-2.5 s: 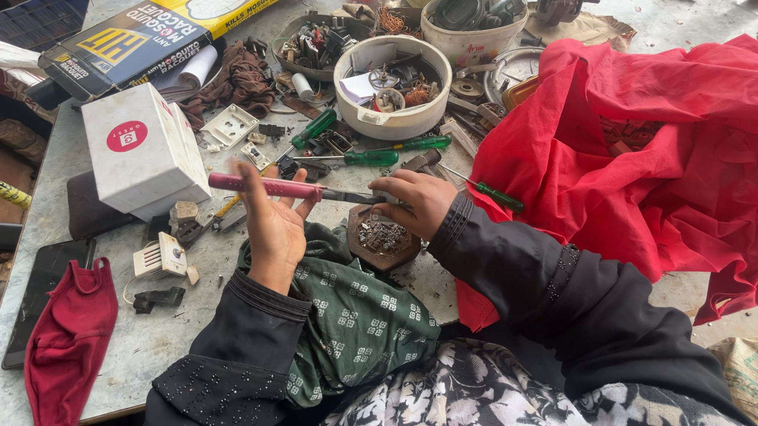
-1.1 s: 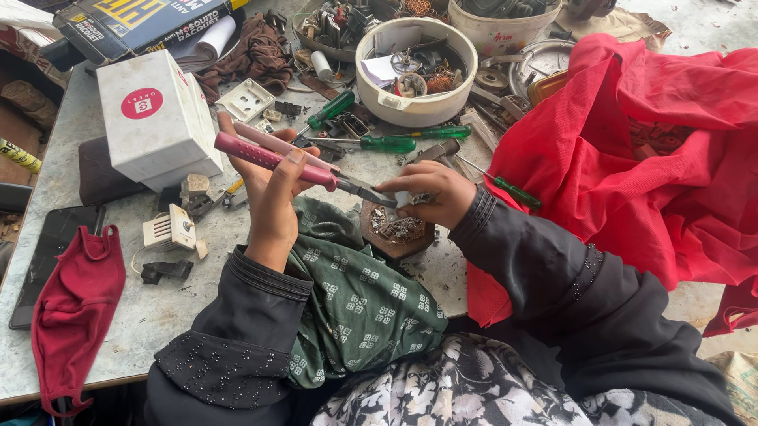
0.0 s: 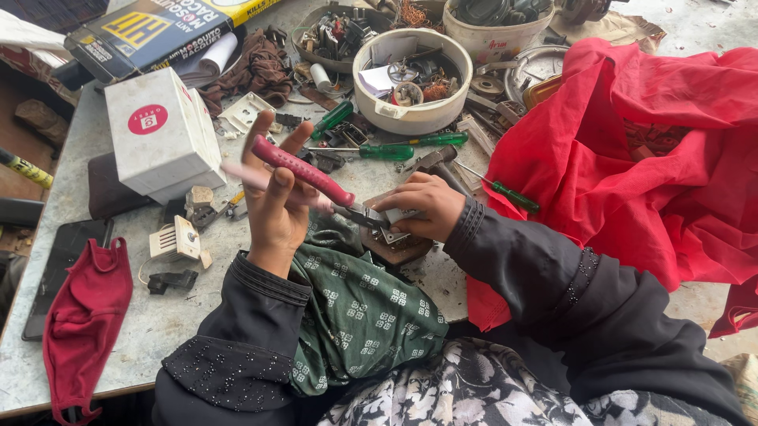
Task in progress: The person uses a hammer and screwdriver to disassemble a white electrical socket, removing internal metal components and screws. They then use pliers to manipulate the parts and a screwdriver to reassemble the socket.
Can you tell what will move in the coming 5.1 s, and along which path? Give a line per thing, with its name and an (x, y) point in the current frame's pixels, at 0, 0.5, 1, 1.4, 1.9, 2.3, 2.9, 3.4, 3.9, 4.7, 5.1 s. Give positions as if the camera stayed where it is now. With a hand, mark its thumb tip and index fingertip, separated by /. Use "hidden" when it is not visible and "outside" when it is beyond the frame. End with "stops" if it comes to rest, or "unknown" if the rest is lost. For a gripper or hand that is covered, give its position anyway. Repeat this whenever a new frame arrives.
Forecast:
pink-handled pliers: (322, 195) (340, 184) (328, 186) (326, 175) (324, 171) (332, 183) (326, 191) (322, 206) (325, 204) stops
white electrical socket: (391, 219) (396, 220) (396, 228) (400, 212) (406, 209) (403, 214) (385, 215) (372, 227) (369, 227) (375, 223) (378, 221)
dark metal hammer: (441, 166) (441, 166) (441, 166) (441, 166) (441, 166) (441, 166) (441, 166) (481, 155) (551, 124) (503, 163) (468, 174)
left hand: (282, 177)/(268, 124) (288, 162)/(323, 112) (285, 117)/(305, 109) (281, 131)/(289, 104) (270, 137)/(283, 85) (312, 167)/(330, 149) (304, 145)/(330, 155) (318, 174)/(335, 168) (313, 151)/(338, 168) (298, 149)/(332, 168) (295, 147)/(332, 167)
right hand: (396, 232)/(376, 205) (396, 228)/(380, 204) (395, 230)/(380, 210) (400, 218)/(383, 196) (400, 212)/(389, 193) (400, 221)/(391, 198) (488, 198)/(497, 188) (502, 184)/(495, 173) (577, 175)/(565, 148) (547, 197)/(533, 175) (503, 250)/(496, 169)

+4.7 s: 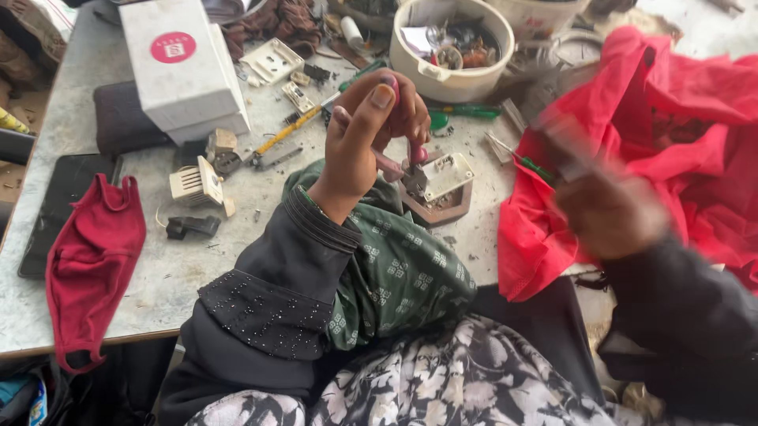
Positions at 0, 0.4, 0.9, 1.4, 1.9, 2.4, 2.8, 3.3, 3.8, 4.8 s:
pink-handled pliers: (397, 154) (400, 150) (401, 146) (406, 142) (409, 137) (403, 150) (402, 149) (400, 149) (401, 147) (352, 132)
white electrical socket: (445, 175) (452, 172) (458, 167) (464, 164) (473, 164) (464, 178) (460, 177) (466, 173) (463, 167) (462, 147)
dark metal hammer: (557, 136) (536, 138) (627, 89) (728, 107) (526, 165) (495, 170) (491, 175) (500, 158) (469, 149) (448, 135)
left hand: (383, 86)/(404, 115) (380, 83)/(404, 114) (376, 80)/(402, 112) (377, 76)/(404, 108) (379, 65)/(408, 95) (375, 77)/(404, 102) (375, 75)/(403, 98) (368, 77)/(398, 108) (380, 85)/(406, 118) (258, 51)/(310, 66)
right hand: (587, 177)/(572, 156) (549, 222)/(549, 141) (602, 187)/(581, 134) (621, 185)/(578, 177) (549, 209)/(544, 174) (523, 211)/(522, 164) (512, 221)/(499, 178) (524, 213)/(519, 166) (497, 183)/(482, 147) (469, 155)/(462, 163)

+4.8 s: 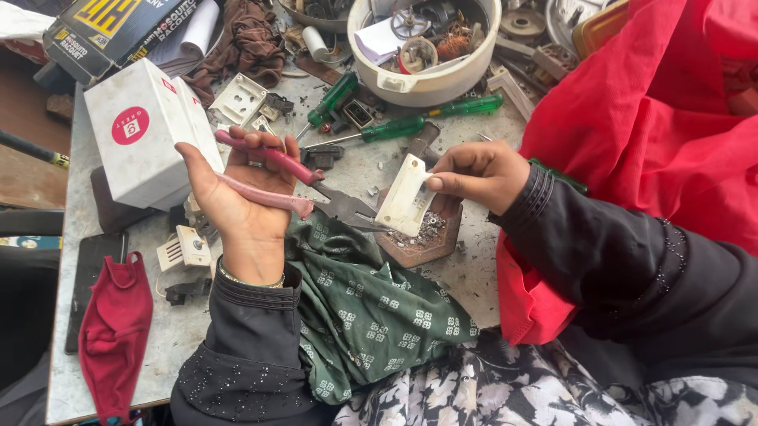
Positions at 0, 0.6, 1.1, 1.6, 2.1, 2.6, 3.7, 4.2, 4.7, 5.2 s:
pink-handled pliers: (298, 189) (302, 194) (304, 192) (297, 189) (292, 187) (272, 177) (269, 167) (233, 192) (261, 193) (261, 193)
white electrical socket: (407, 195) (409, 201) (408, 210) (403, 221) (399, 222) (402, 219) (395, 222) (395, 222) (395, 222) (390, 211)
green screwdriver with yellow collar: (452, 109) (452, 109) (452, 109) (452, 109) (452, 109) (452, 109) (452, 109) (452, 109) (452, 109) (463, 125)
left hand: (168, 148)/(231, 138) (166, 148)/(234, 138) (166, 149)/(232, 140) (152, 154)/(221, 142) (128, 160)/(207, 149) (93, 167)/(183, 152) (297, 165)/(275, 151) (359, 208)/(328, 179) (392, 244)/(383, 185) (392, 233)/(383, 188)
right hand: (438, 181)/(436, 188) (443, 173)/(432, 187) (430, 186)/(442, 206) (431, 212)/(428, 195) (447, 197)/(431, 196) (434, 218)/(411, 193) (519, 137)/(521, 130) (521, 159)/(538, 142) (478, 120)/(474, 106) (484, 128)/(478, 109)

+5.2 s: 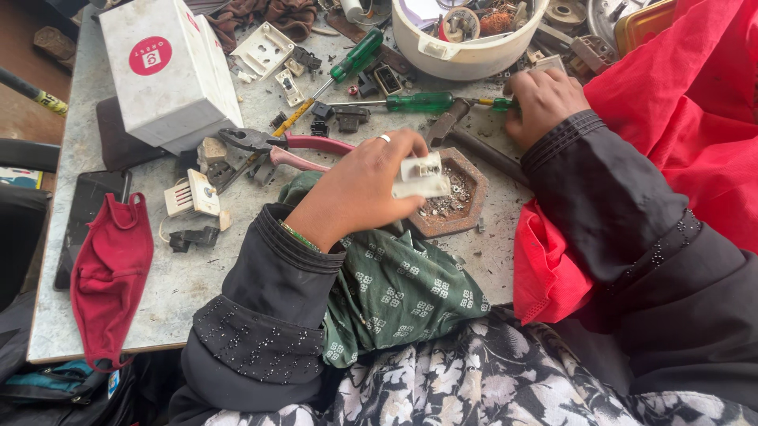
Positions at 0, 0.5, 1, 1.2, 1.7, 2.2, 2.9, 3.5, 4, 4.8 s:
white electrical socket: (420, 176) (396, 116) (403, 113) (403, 113) (409, 111) (410, 114) (412, 119) (407, 124) (407, 126) (407, 131)
green screwdriver with yellow collar: (495, 103) (496, 108) (465, 133) (465, 134) (467, 141) (470, 151) (467, 150) (475, 137) (470, 140) (466, 141)
left hand: (420, 199)/(417, 153) (403, 131)/(399, 86) (408, 125)/(404, 82) (409, 124)/(403, 84) (422, 128)/(400, 69) (424, 135)/(409, 75) (422, 132)/(415, 72) (425, 144)/(406, 115) (444, 157)/(404, 108) (438, 149)/(405, 122)
right hand: (515, 108)/(512, 88) (503, 125)/(497, 93) (485, 160)/(466, 119) (485, 165)/(466, 121) (484, 166)/(465, 125) (475, 165)/(459, 135) (480, 156)/(446, 155) (470, 158)/(477, 129) (473, 158)/(477, 129) (468, 160)/(466, 131)

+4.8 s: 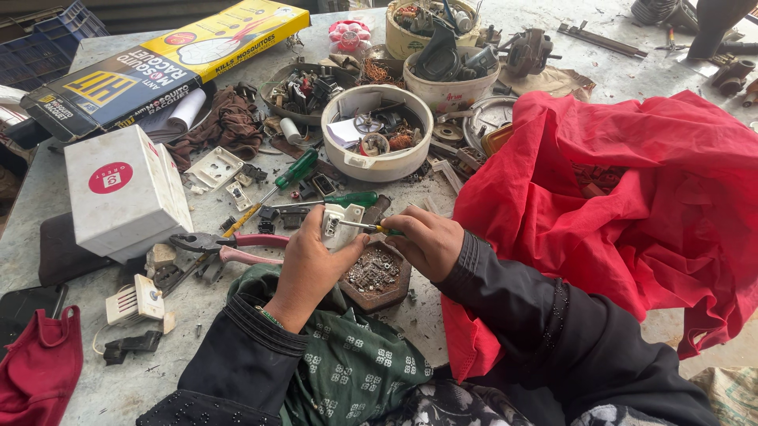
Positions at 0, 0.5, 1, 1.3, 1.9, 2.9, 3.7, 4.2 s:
left hand: (367, 238)/(339, 219) (370, 240)/(343, 220) (370, 240)/(344, 220) (369, 240)/(345, 219) (371, 241)/(343, 222) (378, 249)/(365, 226) (362, 238)/(333, 210) (357, 235)/(332, 209)
right hand: (391, 245)/(386, 223) (385, 253)/(385, 224) (388, 250)/(385, 225) (388, 250)/(386, 225) (388, 250)/(385, 226) (397, 253)/(390, 238) (389, 254)/(388, 240) (381, 252)/(380, 243)

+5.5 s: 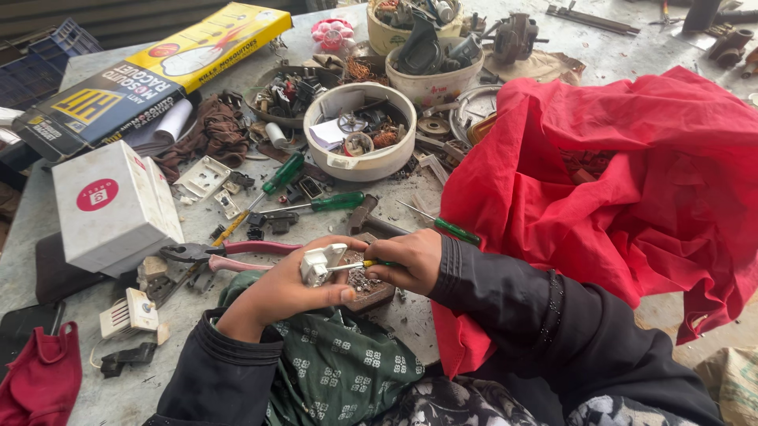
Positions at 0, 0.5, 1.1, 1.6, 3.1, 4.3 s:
white electrical socket: (321, 263) (322, 265) (330, 250) (335, 230) (331, 232) (337, 230)
green screwdriver with yellow collar: (371, 263) (373, 270) (375, 260) (383, 236) (378, 240) (384, 233)
green patterned cloth: (338, 361) (338, 361) (338, 361) (338, 361) (319, 334) (343, 318)
left hand: (350, 298)/(364, 247) (336, 252)/(362, 272) (334, 234)/(352, 256) (291, 237)/(284, 225) (267, 261)/(241, 240) (304, 258)/(310, 230)
right hand: (373, 277)/(370, 262) (374, 284)/(371, 265) (372, 272)/(382, 258) (380, 250)/(384, 243) (377, 250)/(377, 245) (382, 247)/(382, 239)

